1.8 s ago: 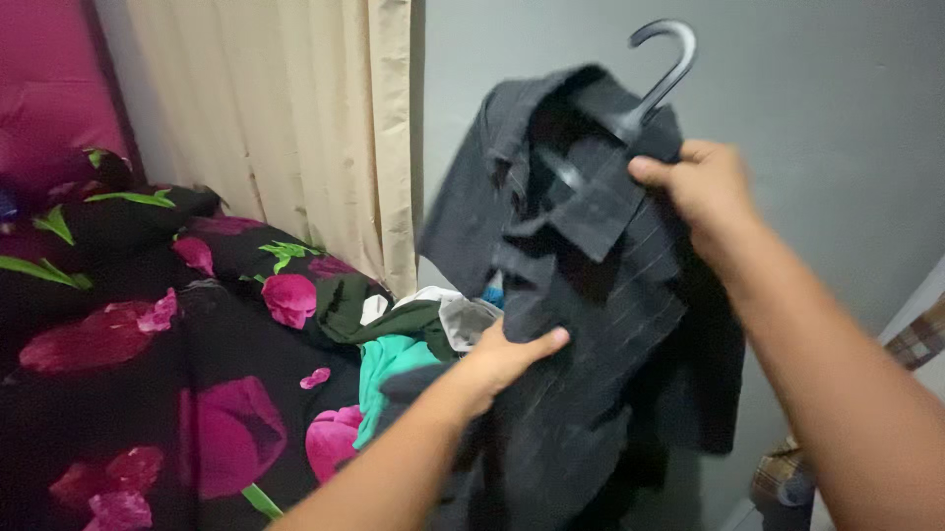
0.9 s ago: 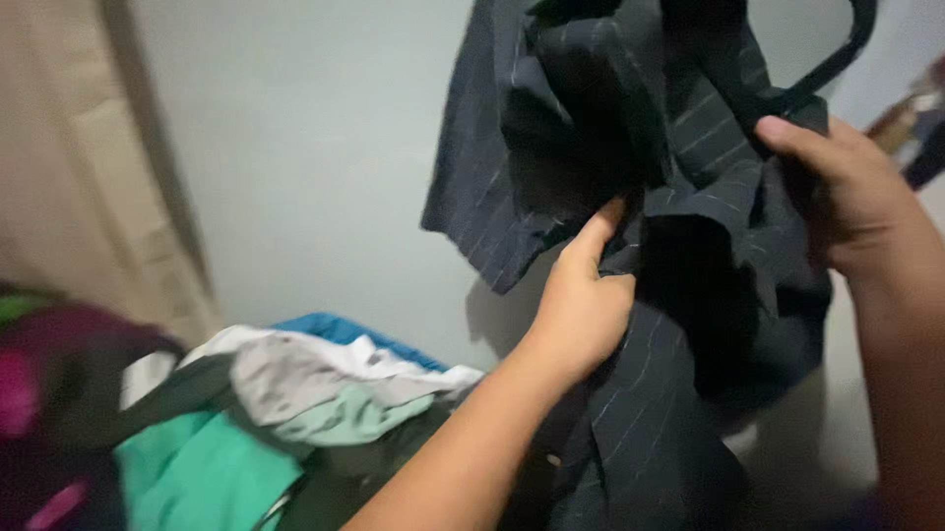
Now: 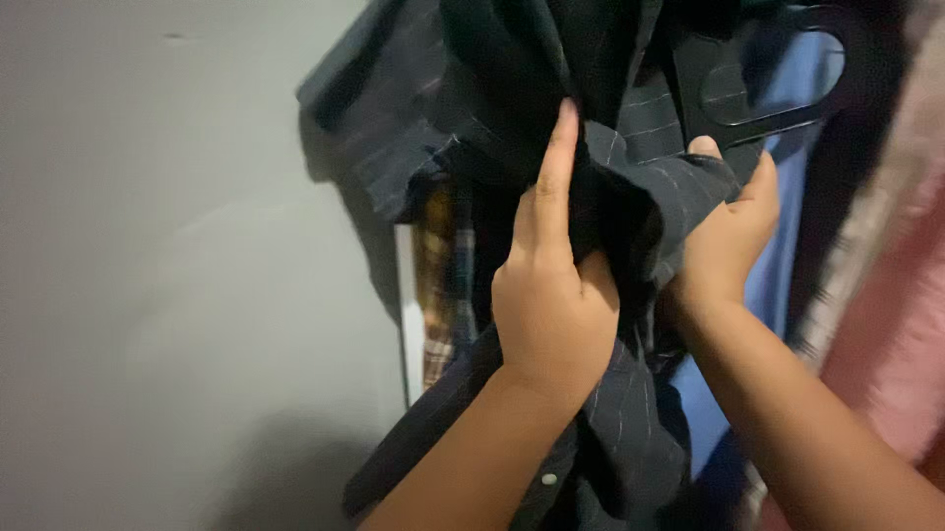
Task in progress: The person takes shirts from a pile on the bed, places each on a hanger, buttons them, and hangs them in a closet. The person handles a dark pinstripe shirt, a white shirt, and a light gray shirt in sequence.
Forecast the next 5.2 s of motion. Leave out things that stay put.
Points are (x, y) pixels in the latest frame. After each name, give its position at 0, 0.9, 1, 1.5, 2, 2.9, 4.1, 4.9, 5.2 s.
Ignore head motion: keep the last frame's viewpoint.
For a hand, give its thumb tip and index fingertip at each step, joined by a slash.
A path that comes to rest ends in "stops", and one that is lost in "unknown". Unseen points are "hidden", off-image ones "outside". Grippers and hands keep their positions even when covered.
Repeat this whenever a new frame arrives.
dark pinstripe shirt: (591, 236) (703, 284) (757, 251) (694, 191) (632, 216) (629, 201) (599, 211) hidden hidden
black plastic hanger: (701, 118) outside outside outside outside outside hidden hidden hidden
left hand: (589, 242)/(558, 120) (619, 303)/(585, 284) (614, 244)/(577, 232) (634, 16)/(642, 42) (582, 132)/(570, 139) (639, 53)/(599, 53) (540, 356)/(516, 269) unknown
right hand: (703, 141)/(711, 139) (766, 11)/(755, 8) outside outside (633, 25)/(627, 27) outside (469, 237)/(518, 167) unknown

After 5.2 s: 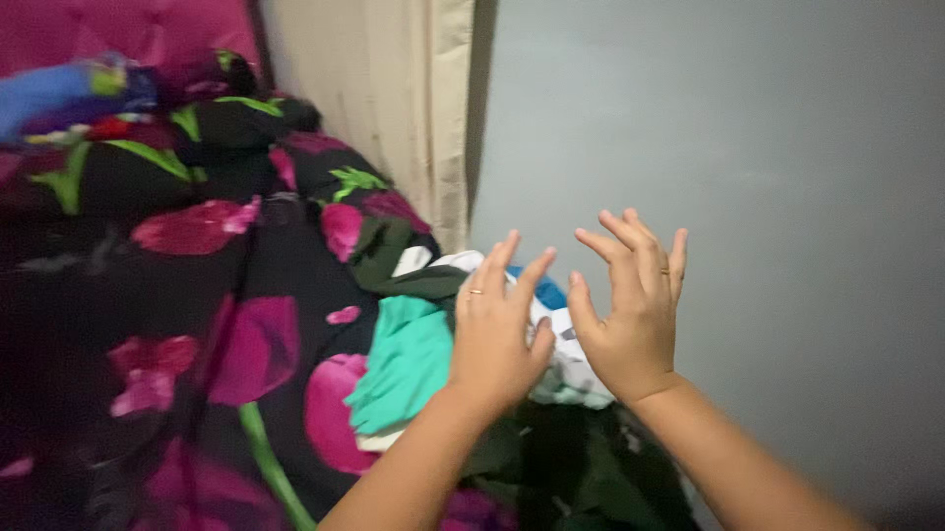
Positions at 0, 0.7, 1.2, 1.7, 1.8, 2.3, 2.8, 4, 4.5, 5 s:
light gray shirt: (569, 354) (569, 354) (443, 290) (407, 292) (394, 284) (431, 296) (465, 329) (419, 371) stops
white shirt: (546, 313) (546, 313) (546, 313) (546, 313) (546, 313) (546, 313) (546, 313) (450, 321) (457, 327) (477, 342)
left hand: (544, 323)/(544, 251) (418, 352)/(405, 329) (410, 365)/(409, 360) (419, 314)/(441, 333) (412, 301)/(444, 318) (447, 304)/(449, 310) (422, 350)/(427, 353) (428, 364)/(387, 312) (447, 375)/(431, 321) (465, 299)/(473, 304)
right hand: (579, 278)/(583, 236) (506, 345)/(504, 342) (482, 341)/(493, 332) (453, 285)/(465, 290) (442, 286)/(452, 293) (478, 370)/(498, 317) (565, 360)/(597, 331) (572, 309)/(609, 284) (565, 318)/(595, 302) (480, 368)/(509, 310)

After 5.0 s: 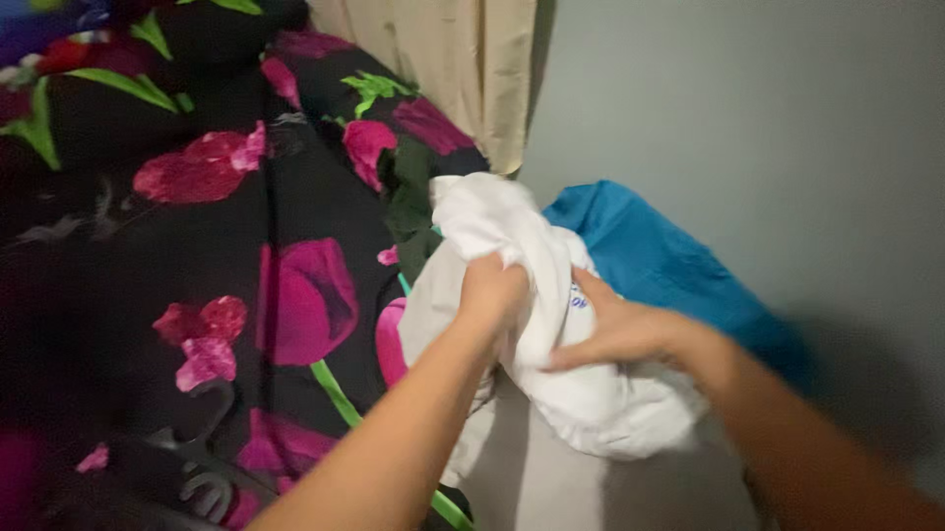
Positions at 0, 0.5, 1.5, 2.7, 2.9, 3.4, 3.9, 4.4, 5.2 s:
white shirt: (561, 324) (591, 153) (372, 282) hidden outside outside hidden hidden hidden
left hand: (527, 260)/(533, 263) (573, 317)/(496, 287) (340, 220)/(412, 222) (266, 341)/(264, 326) (291, 370)/(290, 330) (402, 400)/(392, 364) (346, 332)/(364, 336) (332, 329)/(358, 322) (311, 333)/(329, 331)
right hand: (552, 348)/(574, 263) (676, 30)/(642, 33) (450, 58)/(418, 67) (413, 326)/(406, 326) (432, 232)/(420, 246) (416, 202)/(404, 218) (403, 243)/(404, 256) (348, 341)/(364, 340) (320, 346)/(334, 343)

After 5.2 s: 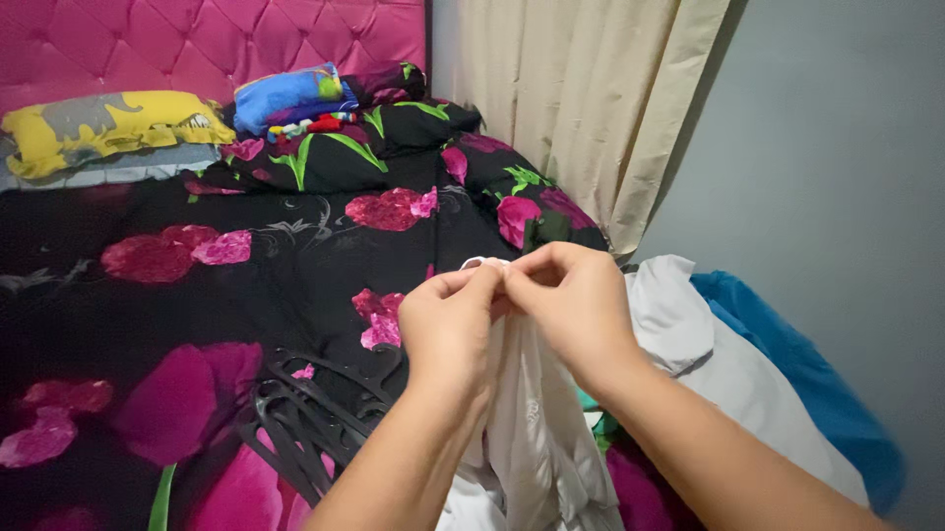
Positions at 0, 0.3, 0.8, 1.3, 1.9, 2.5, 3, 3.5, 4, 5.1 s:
white shirt: (539, 428) (531, 426) (528, 426) (524, 423) (518, 420) (525, 433) (526, 423) (525, 378) (556, 374) (526, 417)
left hand: (492, 264)/(497, 272) (498, 260)/(498, 269) (520, 269)/(516, 280) (510, 260)/(514, 270) (520, 275)/(518, 270) (519, 292)/(511, 287) (521, 284)/(516, 283) (453, 216)/(441, 217) (541, 264)/(543, 261) (522, 265)/(525, 272)
right hand: (505, 268)/(507, 274) (511, 267)/(516, 270) (515, 290)/(517, 277) (517, 283)/(520, 270) (540, 267)/(533, 272) (539, 281)/(533, 287) (525, 271)/(519, 283) (590, 192)/(581, 205) (599, 163)/(585, 165) (544, 261)/(534, 270)

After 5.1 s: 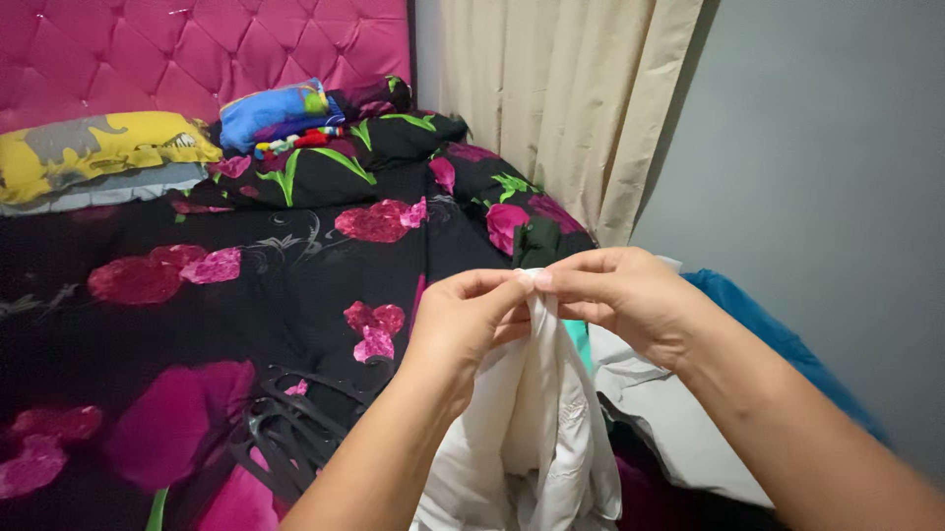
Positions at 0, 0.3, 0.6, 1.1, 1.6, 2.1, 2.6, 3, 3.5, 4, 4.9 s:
white shirt: (524, 428) (528, 428) (535, 430) (538, 375) (477, 467) (481, 477) (481, 477) (515, 479) (510, 482) (522, 427) (474, 397)
black plastic hanger: (347, 398) (347, 398) (347, 398) (347, 398) (347, 398) (399, 400) (382, 370) (502, 330) (595, 371) (571, 338) (566, 289)
left hand: (526, 277)/(530, 284) (520, 277)/(518, 282) (501, 272)/(514, 274) (432, 443)/(421, 398) (437, 447)/(421, 441) (394, 443)/(386, 446) (387, 444)/(384, 447) (454, 442)/(449, 459) (416, 448)/(416, 463) (392, 274)/(393, 281) (475, 200)/(466, 216)
right hand: (548, 274)/(539, 282) (531, 276)/(535, 272) (527, 272)/(514, 251) (675, 128)/(669, 105) (442, 348)/(447, 350) (438, 430)/(451, 416) (433, 388)/(437, 381) (552, 336)/(550, 339) (636, 390)/(638, 398) (611, 347)/(616, 353) (562, 270)/(560, 271)

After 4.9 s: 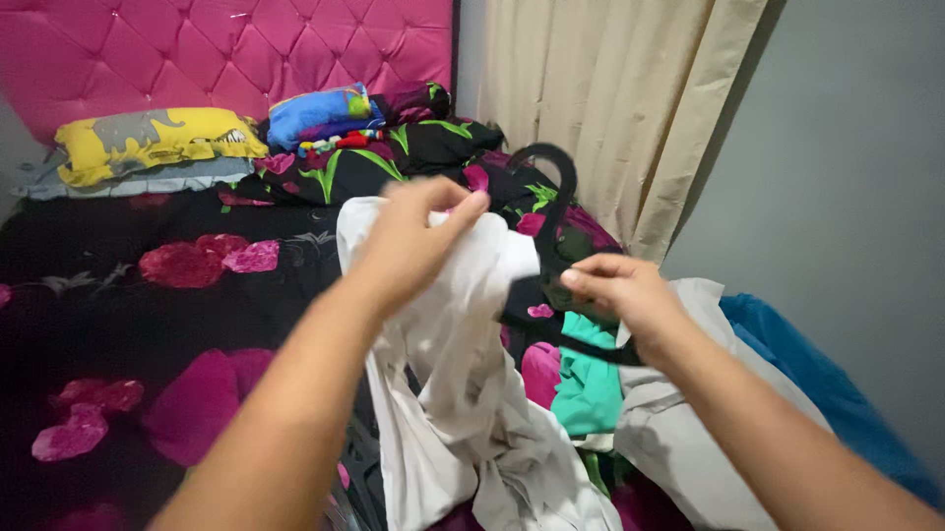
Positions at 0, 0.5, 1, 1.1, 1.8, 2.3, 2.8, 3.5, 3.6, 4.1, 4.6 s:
white shirt: (450, 369) (420, 349) (392, 376) (389, 384) (482, 325) (522, 299) (495, 224) (558, 376) (580, 419) (604, 446) (592, 441)
black plastic hanger: (546, 288) (485, 196) (434, 254) (424, 283) (534, 171) (565, 117) (627, 82) (750, 258) (762, 291) (777, 352) (777, 352)
left hand: (481, 206)/(476, 220) (406, 200)/(389, 183) (329, 220)/(321, 206) (317, 256)/(305, 241) (436, 160)/(426, 153) (540, 350)/(631, 400) (310, 245)/(369, 221) (472, 392)/(462, 405) (523, 440)/(518, 456) (566, 421)/(567, 427) (587, 487)/(585, 459)
right hand: (567, 277)/(565, 278) (585, 288)/(597, 288) (511, 302)/(507, 310) (524, 280)/(522, 291) (580, 180)/(592, 155) (601, 154)/(613, 153) (651, 148)/(637, 152) (787, 303)/(796, 307) (804, 334)/(816, 337) (651, 418)/(648, 406) (708, 427)/(701, 422)

